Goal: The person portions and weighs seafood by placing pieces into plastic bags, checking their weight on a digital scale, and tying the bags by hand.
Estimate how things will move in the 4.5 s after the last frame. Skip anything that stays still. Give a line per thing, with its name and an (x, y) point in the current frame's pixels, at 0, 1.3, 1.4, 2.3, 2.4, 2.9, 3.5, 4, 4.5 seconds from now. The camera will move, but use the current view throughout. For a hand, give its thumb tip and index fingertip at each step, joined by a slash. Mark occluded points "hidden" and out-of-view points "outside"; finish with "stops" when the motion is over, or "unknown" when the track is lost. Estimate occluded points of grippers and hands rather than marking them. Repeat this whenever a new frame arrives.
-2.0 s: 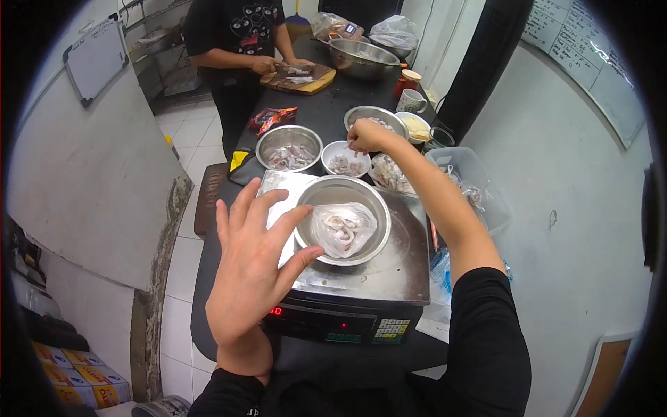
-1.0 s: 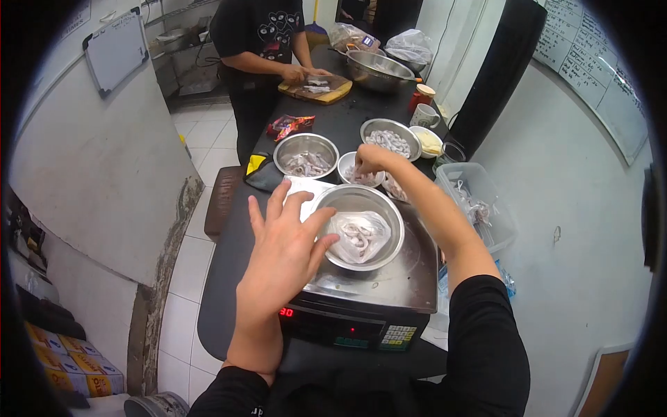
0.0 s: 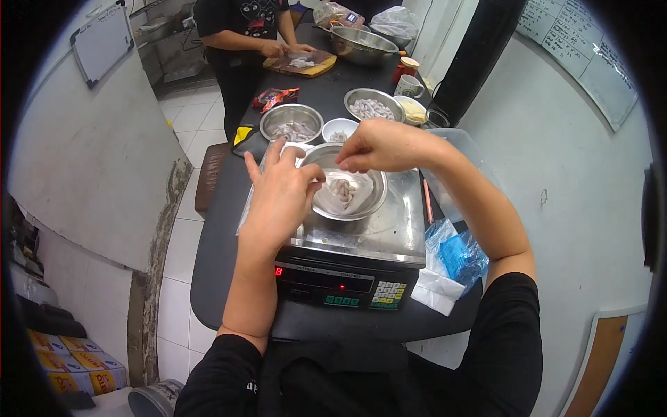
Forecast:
clear plastic bag of squid pieces: (343, 192) (336, 190) (337, 189) (335, 182) (334, 181) (340, 188) (339, 190) (334, 190) (344, 192)
small raw squid piece: hidden hidden hidden hidden (300, 133) (320, 109) (340, 164) hidden hidden
left hand: (311, 189)/(315, 181) (297, 189)/(297, 169) (294, 188)/(295, 169) unknown
right hand: (349, 174)/(347, 165) (347, 148)/(348, 146) (339, 128)/(340, 128) (304, 141)/(296, 137) (304, 136)/(296, 133) (316, 104)/(312, 102) (344, 158)/(337, 154) (369, 153)/(365, 150) (448, 218)/(441, 201)

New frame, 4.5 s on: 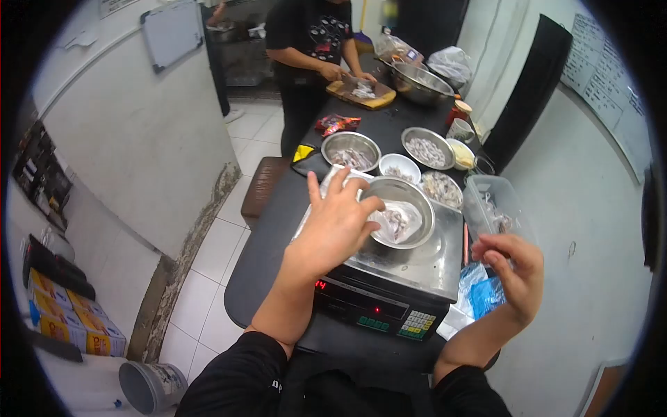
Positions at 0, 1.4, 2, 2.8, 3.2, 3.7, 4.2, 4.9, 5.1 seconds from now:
thin raw squid strips: hidden hidden hidden hidden hidden (397, 167) (408, 152) (428, 167) (431, 157)
left hand: (374, 226)/(377, 207) (386, 245)/(382, 217) (389, 245)/(386, 219) (371, 216)/(366, 196) (359, 205)/(351, 187) (349, 197)/(344, 181) (354, 202)/(351, 185) (357, 203)/(354, 187) unknown
right hand: (487, 255)/(483, 239) (496, 247)/(492, 235) (491, 245)/(486, 236) (453, 167)/(451, 163) (397, 178)/(396, 175) (401, 165)/(398, 160) (411, 150)/(409, 150) (435, 165)/(430, 161) (439, 155)/(433, 149)

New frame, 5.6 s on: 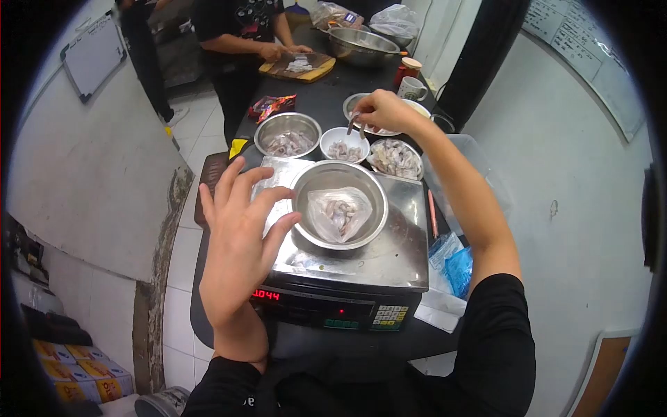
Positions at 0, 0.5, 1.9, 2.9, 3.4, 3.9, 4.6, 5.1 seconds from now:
clear plastic bag of squid pieces: (340, 213) (340, 213) (340, 213) (339, 213) (344, 196) (348, 192) (333, 228) (339, 218)
thin raw squid strips: (353, 123) (354, 196) hidden hidden hidden hidden hidden hidden
left hand: (293, 216)/(284, 197) (285, 222)/(277, 201) (274, 229)/(264, 204) (306, 207)/(294, 200) (318, 182)/(307, 176) (323, 180)/(311, 176) (267, 196)/(244, 175) (324, 185)/(321, 171)
right hand: (358, 119)/(357, 115) (354, 187)/(339, 177) (360, 143)/(351, 137) (364, 193)/(366, 181) (373, 174)/(371, 170) (384, 172)/(380, 168) (464, 232)/(467, 204) (429, 202)/(427, 184)

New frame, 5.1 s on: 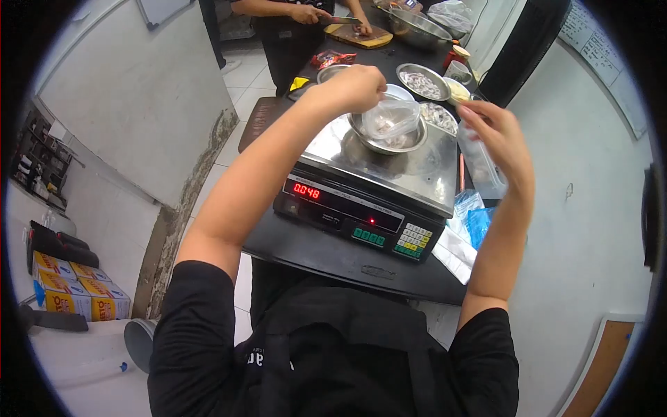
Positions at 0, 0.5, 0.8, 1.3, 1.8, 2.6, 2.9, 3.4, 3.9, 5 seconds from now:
clear plastic bag of squid pieces: (390, 121) (389, 122) (399, 115) (470, 114) (448, 181) (429, 165) (403, 180) (422, 219) (441, 220) (364, 212)
left hand: (381, 100)/(379, 92) (378, 111)/(390, 103) (392, 99)/(384, 96) (433, 104)/(447, 80) (415, 138)/(430, 150) (414, 132)/(422, 124) (439, 125)/(432, 90) (422, 276)/(438, 232) (435, 249)/(437, 244) (336, 206)/(343, 199)
right hand: (460, 110)/(459, 108) (405, 97)/(418, 103) (410, 86)/(410, 90) (504, 84)/(501, 81) (488, 166)/(489, 163) (479, 140)/(468, 136) (392, 152)/(423, 114) (400, 217)/(433, 177) (500, 204)/(485, 171) (391, 259)/(402, 262)

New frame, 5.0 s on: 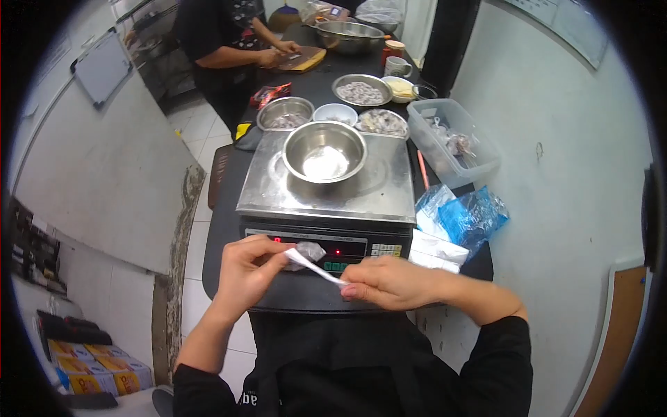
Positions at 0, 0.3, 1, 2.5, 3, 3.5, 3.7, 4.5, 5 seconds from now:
clear plastic bag of squid pieces: (308, 257) (350, 264) (326, 259) hidden hidden hidden hidden hidden hidden
empty clear plastic bag: hidden hidden hidden hidden hidden (434, 253) (437, 254) (504, 202) (422, 213)
stack of white plastic bags: (438, 253) (438, 253) (438, 253) (434, 252) (441, 256) (434, 255) (436, 255) (437, 256) (430, 271)
left hand: (286, 256)/(291, 248) (332, 268)/(338, 266) (327, 278)/(330, 267) (392, 265)/(401, 237) (427, 296)/(444, 282) (415, 299)/(430, 283) (422, 299)/(437, 281) (434, 301)/(447, 281) (411, 232)/(417, 230)
right hand: (343, 298)/(361, 294) (339, 281)/(342, 305) (340, 292)/(350, 284) (446, 255)/(451, 241) (458, 252)/(456, 250) (443, 269)/(445, 264) (454, 260)/(453, 257) (551, 199)/(547, 193) (421, 244)/(426, 231)

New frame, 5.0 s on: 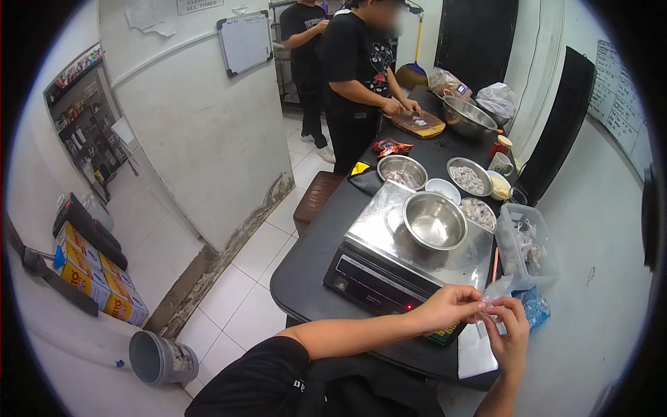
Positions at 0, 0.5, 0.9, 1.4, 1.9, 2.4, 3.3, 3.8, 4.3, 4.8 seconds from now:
empty clear plastic bag: (495, 296) (482, 304) (466, 300) (472, 302) (460, 291) (455, 295) (446, 221) (435, 220) (440, 214) (438, 212)
left hand: (483, 308)/(485, 309) (476, 308)/(474, 312) (457, 271)/(457, 280) (450, 305)/(454, 289) (445, 296)/(448, 273) (435, 280)/(438, 261) (429, 224)/(431, 201) (420, 209)/(419, 203) (422, 208)/(421, 199) (422, 204)/(423, 194)
right hand: (484, 320)/(493, 311) (482, 319)/(491, 314) (484, 327)/(486, 319) (497, 310)/(497, 309) (483, 301)/(479, 301) (468, 300)/(474, 292) (474, 220)/(465, 209) (485, 203)/(483, 191) (476, 211)/(478, 203) (482, 203)/(480, 200)

